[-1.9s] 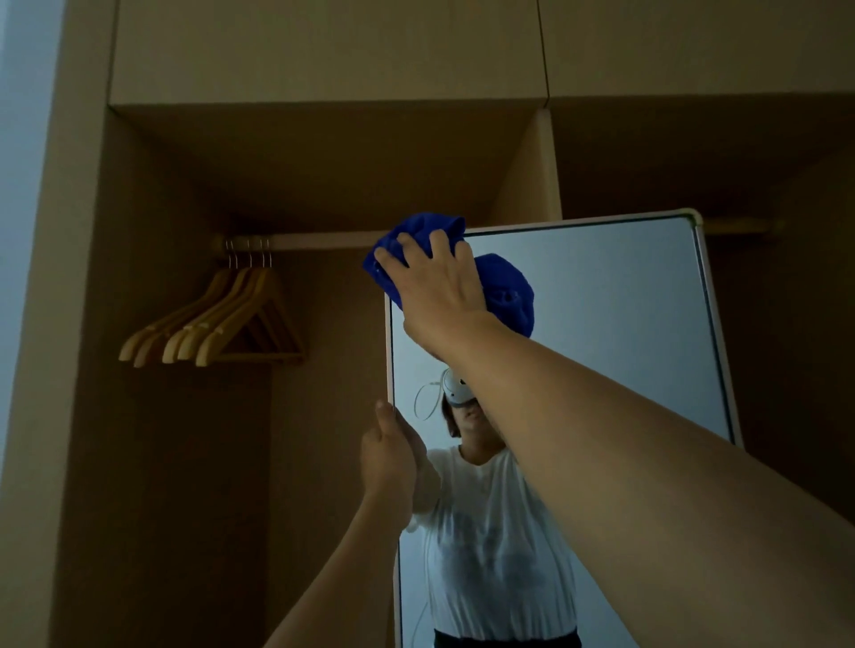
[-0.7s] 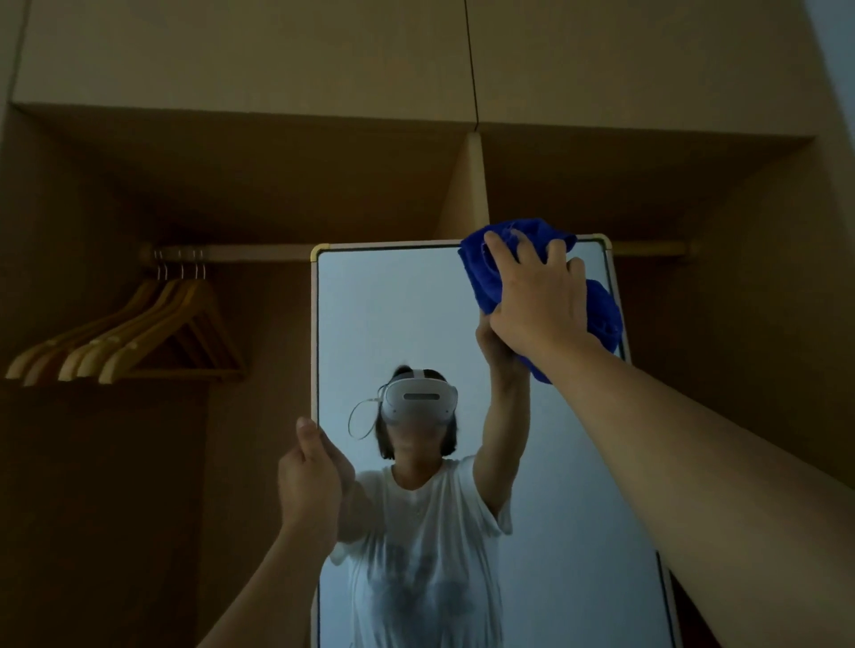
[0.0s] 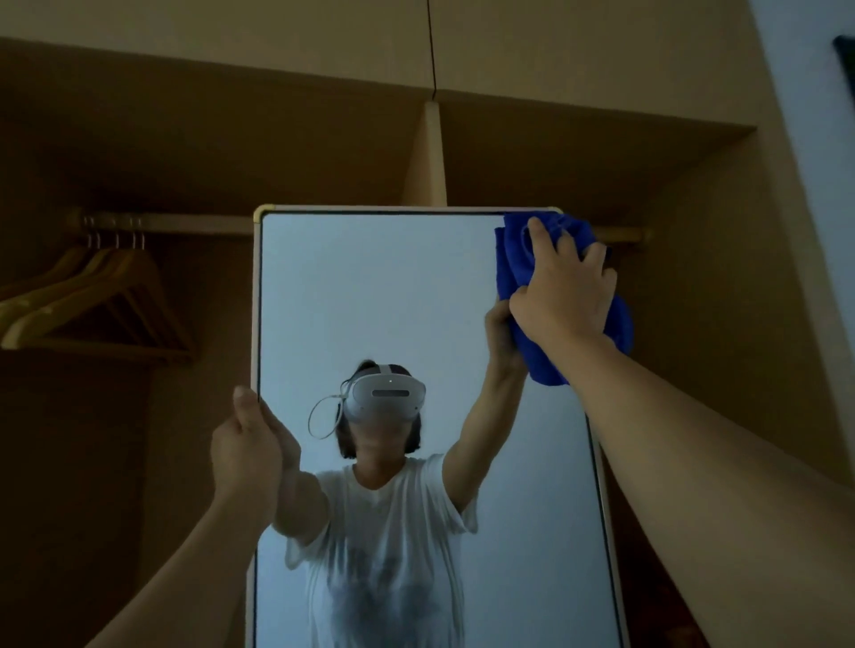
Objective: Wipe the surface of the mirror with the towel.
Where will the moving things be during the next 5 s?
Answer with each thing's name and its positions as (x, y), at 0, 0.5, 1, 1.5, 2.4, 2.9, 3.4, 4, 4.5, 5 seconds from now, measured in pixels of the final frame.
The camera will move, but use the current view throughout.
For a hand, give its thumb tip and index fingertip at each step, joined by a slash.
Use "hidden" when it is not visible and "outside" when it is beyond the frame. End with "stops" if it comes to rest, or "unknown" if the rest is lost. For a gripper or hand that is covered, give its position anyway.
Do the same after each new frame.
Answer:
blue towel: (558, 291) (522, 350) (403, 437) (483, 288) (343, 384) (386, 579) (450, 404) (438, 545) (559, 459) (516, 606)
left hand: (237, 388)/(270, 420) (231, 388)/(266, 415) (237, 389)/(266, 420) (238, 386)/(273, 426) (248, 450)/(281, 488) (247, 461)/(275, 500) (241, 500)/(284, 548) (235, 505)/(269, 538) (233, 509)/(263, 543) (226, 522)/(260, 567)
right hand: (521, 286)/(540, 214) (478, 370)/(490, 300) (359, 487)/(339, 436) (447, 306)/(446, 242) (316, 430)/(276, 388) outside/(316, 639) (426, 447)/(392, 414) (423, 596)/(387, 598) (540, 484)/(517, 435) outside/(460, 592)

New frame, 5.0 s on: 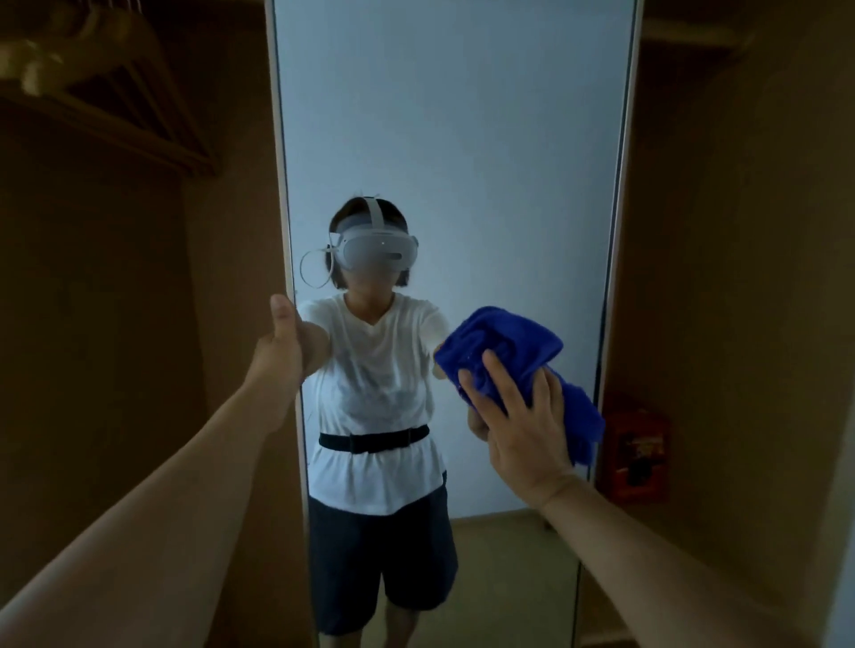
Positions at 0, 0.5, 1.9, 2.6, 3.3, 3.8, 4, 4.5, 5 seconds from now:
blue towel: (517, 377) (422, 393) (469, 481) (508, 528) (511, 641) outside outside outside outside
left hand: (270, 290)/(302, 339) (283, 381)/(314, 410) (291, 515)/(311, 524) (288, 521)/(294, 522) (282, 549)/(290, 540) outside outside outside outside
right hand: (491, 408)/(470, 363) (401, 417)/(369, 389) (457, 506)/(422, 487) (501, 553)/(473, 529) outside/(473, 647) outside outside outside outside

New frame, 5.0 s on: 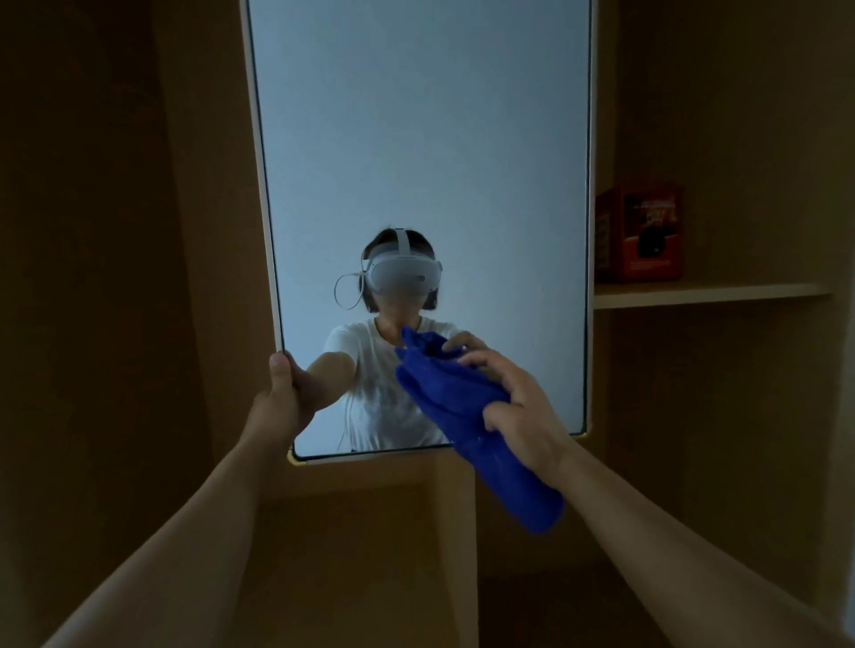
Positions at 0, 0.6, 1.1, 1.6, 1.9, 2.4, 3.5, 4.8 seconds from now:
blue towel: (474, 428) (433, 533) outside outside outside outside outside outside
left hand: (272, 351)/(301, 386) (278, 351)/(309, 377) (347, 560)/(358, 609) (360, 584)/(385, 608) (398, 600)/(418, 594) (394, 600)/(395, 616) outside outside
right hand: (482, 416)/(448, 369) (446, 507)/(414, 500) outside/(407, 625) outside/(415, 629) (444, 646)/(424, 619) (449, 647)/(438, 595) outside (487, 604)/(493, 632)

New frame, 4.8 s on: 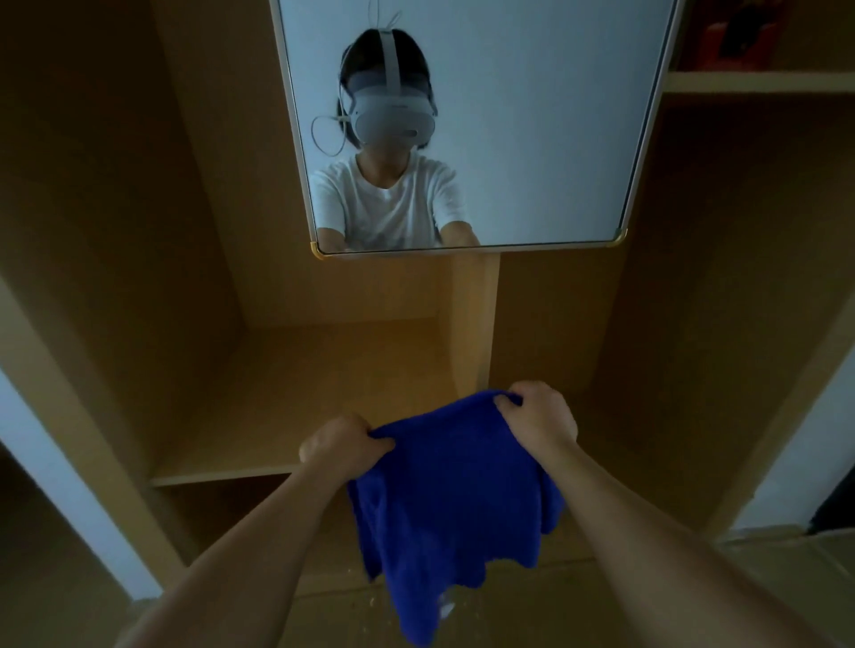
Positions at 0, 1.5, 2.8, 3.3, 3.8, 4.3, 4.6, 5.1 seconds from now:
blue towel: (452, 494) (409, 472) (453, 404) (441, 360) (417, 112) (383, 246) (441, 241) (400, 228)
left hand: (391, 436)/(370, 451) (352, 433)/(424, 477) (412, 333)/(407, 353) (403, 294)/(406, 313) (244, 106)/(310, 156) (280, 130)/(325, 163) stops
right hand: (498, 390)/(501, 409) (410, 351)/(393, 372) (466, 366)/(476, 369) (431, 334)/(429, 323) (392, 150)/(378, 60) (354, 305)/(336, 263) (424, 299)/(404, 259) (381, 291)/(349, 246)

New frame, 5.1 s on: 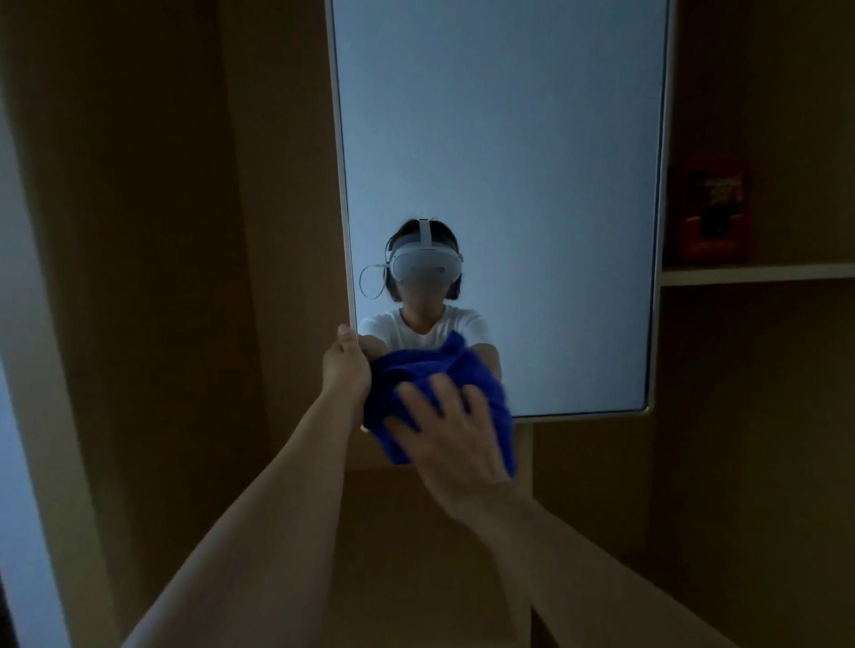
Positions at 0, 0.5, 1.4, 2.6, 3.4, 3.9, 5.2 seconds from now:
blue towel: (438, 404) (540, 407) (639, 435) (534, 448) (396, 458) (386, 564) (449, 514)
left hand: (341, 323)/(374, 346) (337, 325)/(357, 343) (340, 328)/(353, 348) (337, 323)/(365, 349) (344, 325)/(372, 358) (327, 364)/(347, 382) (433, 423)/(440, 465)
right hand: (421, 464)/(392, 422) (541, 462)/(507, 415) (611, 452)/(643, 406) (515, 456)/(539, 413) (373, 468)/(379, 419) (384, 542)/(377, 522) (436, 477)/(442, 462)

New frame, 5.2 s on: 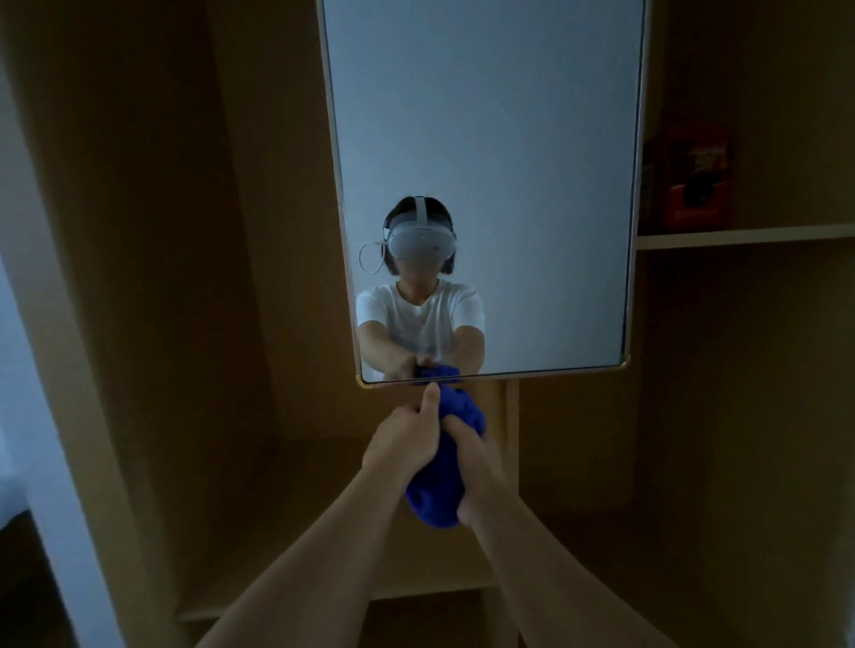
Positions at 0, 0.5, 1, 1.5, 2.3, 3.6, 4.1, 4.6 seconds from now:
blue towel: (442, 458) (393, 435) (473, 424) (584, 397) (528, 308) (530, 335) (473, 354) (514, 323)
left hand: (427, 378)/(434, 417) (337, 283)/(367, 296) (343, 293)/(374, 315) (337, 294)/(370, 312) (339, 295)/(372, 318) (357, 316)/(354, 313) (440, 320)/(479, 320) (434, 244)/(434, 232)
right hand: (430, 426)/(436, 415) (400, 394)/(377, 407) (497, 388)/(462, 382) (619, 372)/(590, 367) (483, 322)/(544, 268) (547, 300)/(504, 296) (465, 323)/(462, 280) (506, 301)/(522, 274)

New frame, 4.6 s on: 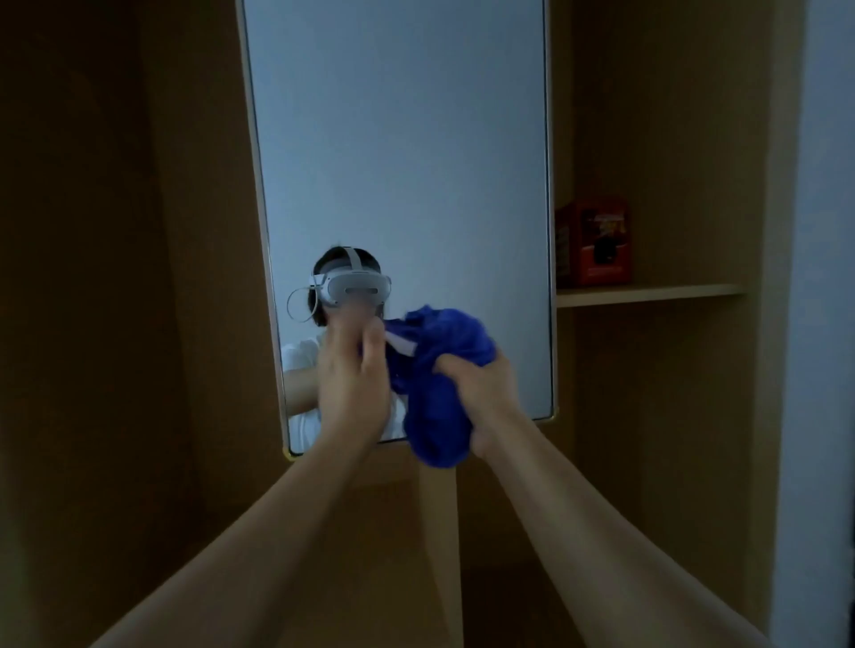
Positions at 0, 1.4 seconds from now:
blue towel: (441, 383) (514, 393)
left hand: (360, 311)/(362, 298) (264, 295)/(297, 321)
right hand: (434, 362)/(448, 335) (485, 401)/(542, 375)

